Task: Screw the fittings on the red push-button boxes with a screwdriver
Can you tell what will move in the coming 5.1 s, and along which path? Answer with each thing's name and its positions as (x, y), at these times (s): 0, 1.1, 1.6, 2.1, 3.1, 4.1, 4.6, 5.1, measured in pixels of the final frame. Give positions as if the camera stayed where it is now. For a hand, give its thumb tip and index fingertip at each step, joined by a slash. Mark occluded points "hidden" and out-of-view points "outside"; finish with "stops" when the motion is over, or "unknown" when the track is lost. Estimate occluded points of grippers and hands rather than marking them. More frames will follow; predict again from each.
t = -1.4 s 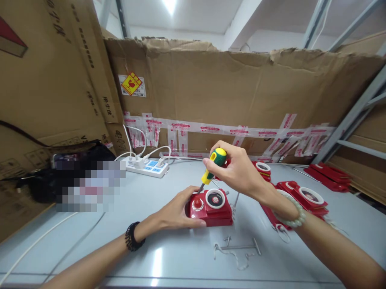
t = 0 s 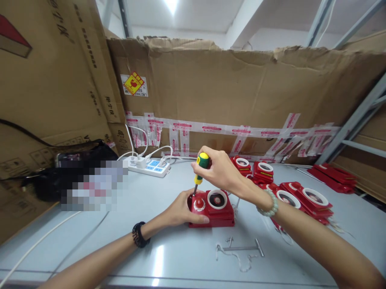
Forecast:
green and yellow screwdriver: (200, 170) (193, 173) (189, 170) stops
left hand: (208, 222)/(208, 199) (208, 222)/(208, 200) (207, 224)/(209, 199) (195, 206)/(194, 185) (75, 159)/(68, 148) unknown
right hand: (197, 164)/(202, 164) (189, 169)/(192, 166) (186, 165)/(189, 162) (188, 163)/(192, 162) (189, 163)/(193, 162) (187, 164)/(193, 165) (184, 165)/(191, 165) (187, 164)/(191, 161)

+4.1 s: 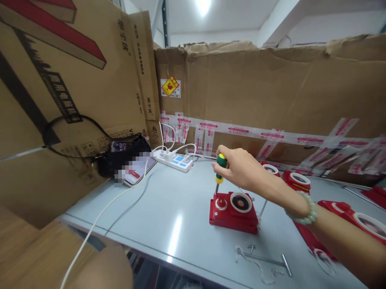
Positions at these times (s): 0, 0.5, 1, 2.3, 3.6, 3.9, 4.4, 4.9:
green and yellow screwdriver: (220, 171) (218, 170) (220, 170) (226, 168) (224, 167) (227, 165) (275, 192) (285, 214)
red push-button box cover with white ring: (233, 206) (233, 206) (233, 206) (236, 207) (237, 207) (237, 207) (241, 207) (245, 206)
right hand: (218, 163)/(223, 164) (214, 163)/(221, 164) (217, 162)/(221, 160) (222, 165)/(222, 155) (222, 165)/(221, 156) (226, 160)/(226, 152) (272, 186)/(275, 175) (279, 206)/(278, 195)

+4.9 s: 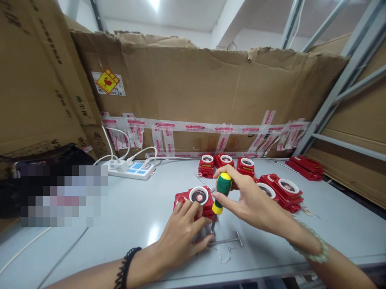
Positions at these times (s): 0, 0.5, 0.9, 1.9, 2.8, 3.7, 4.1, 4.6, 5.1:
green and yellow screwdriver: (220, 198) (223, 175) (215, 158) (174, 185) (162, 191) (168, 195) (171, 197) (174, 195) (174, 195)
red push-button box cover with white ring: (194, 200) (194, 200) (191, 202) (189, 206) hidden hidden (187, 210) stops
left hand: (210, 233)/(209, 225) (205, 231)/(210, 225) (187, 215)/(186, 199) (184, 219)/(188, 196) (183, 219)/(183, 211) unknown
right hand: (216, 193)/(216, 182) (218, 171)/(222, 157) (208, 157)/(218, 141) (168, 187)/(168, 172) (163, 191)/(162, 187) (169, 193)/(156, 189) (155, 187)/(173, 180) (162, 178)/(171, 173) (162, 179)/(173, 175)

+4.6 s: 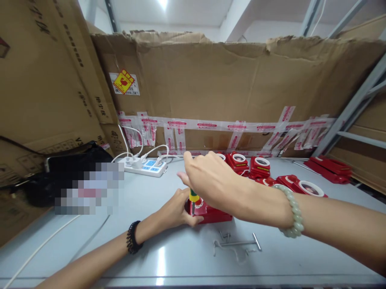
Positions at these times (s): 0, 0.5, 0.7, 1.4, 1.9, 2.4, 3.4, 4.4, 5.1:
green and yellow screwdriver: (194, 193) (194, 194) (194, 194) (195, 195) (197, 195) (193, 198) (197, 193) (188, 183) (188, 185)
left hand: (199, 217)/(204, 197) (199, 217)/(202, 201) (199, 218)/(203, 198) (198, 217)/(202, 201) (199, 217)/(204, 198) (198, 218)/(204, 201) (200, 217)/(205, 197) (198, 218)/(200, 205) (198, 217)/(202, 204)
right hand: (181, 176)/(190, 171) (182, 177)/(192, 173) (192, 181)/(189, 178) (180, 178)/(191, 170) (182, 177)/(192, 166) (177, 182)/(188, 171) (186, 174)/(194, 165) (190, 196)/(179, 175) (184, 185)/(187, 175)

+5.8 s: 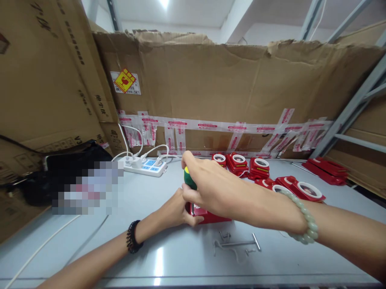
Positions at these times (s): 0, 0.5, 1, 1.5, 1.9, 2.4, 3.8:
green and yellow screwdriver: (189, 182) (188, 180) (232, 182) (251, 203) (269, 177) (263, 173) (254, 180)
red push-button box cover with white ring: (200, 210) (201, 210) (208, 201) (217, 199) (223, 199) (211, 200) (188, 188)
left hand: (198, 217)/(202, 204) (199, 217)/(204, 196) (203, 220)/(204, 186) (231, 236)/(224, 235) (221, 221)/(220, 206) (211, 216)/(209, 185) (182, 182)/(180, 171)
right hand: (188, 186)/(186, 176) (189, 184)/(191, 179) (227, 180)/(235, 179) (250, 200)/(253, 198) (261, 173)/(270, 169) (254, 169)/(263, 165) (245, 178)/(249, 175)

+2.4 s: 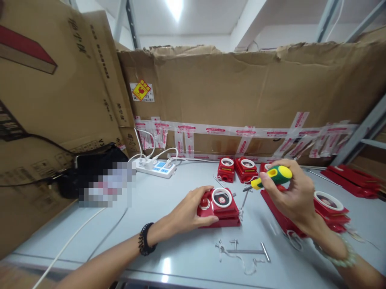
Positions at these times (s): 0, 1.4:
green and yellow screwdriver: (270, 178) (261, 186)
red push-button box cover with white ring: (217, 202) (195, 190)
left hand: (217, 220)/(216, 189) (189, 185)/(188, 174)
right hand: (261, 174)/(270, 170) (251, 183)/(256, 180)

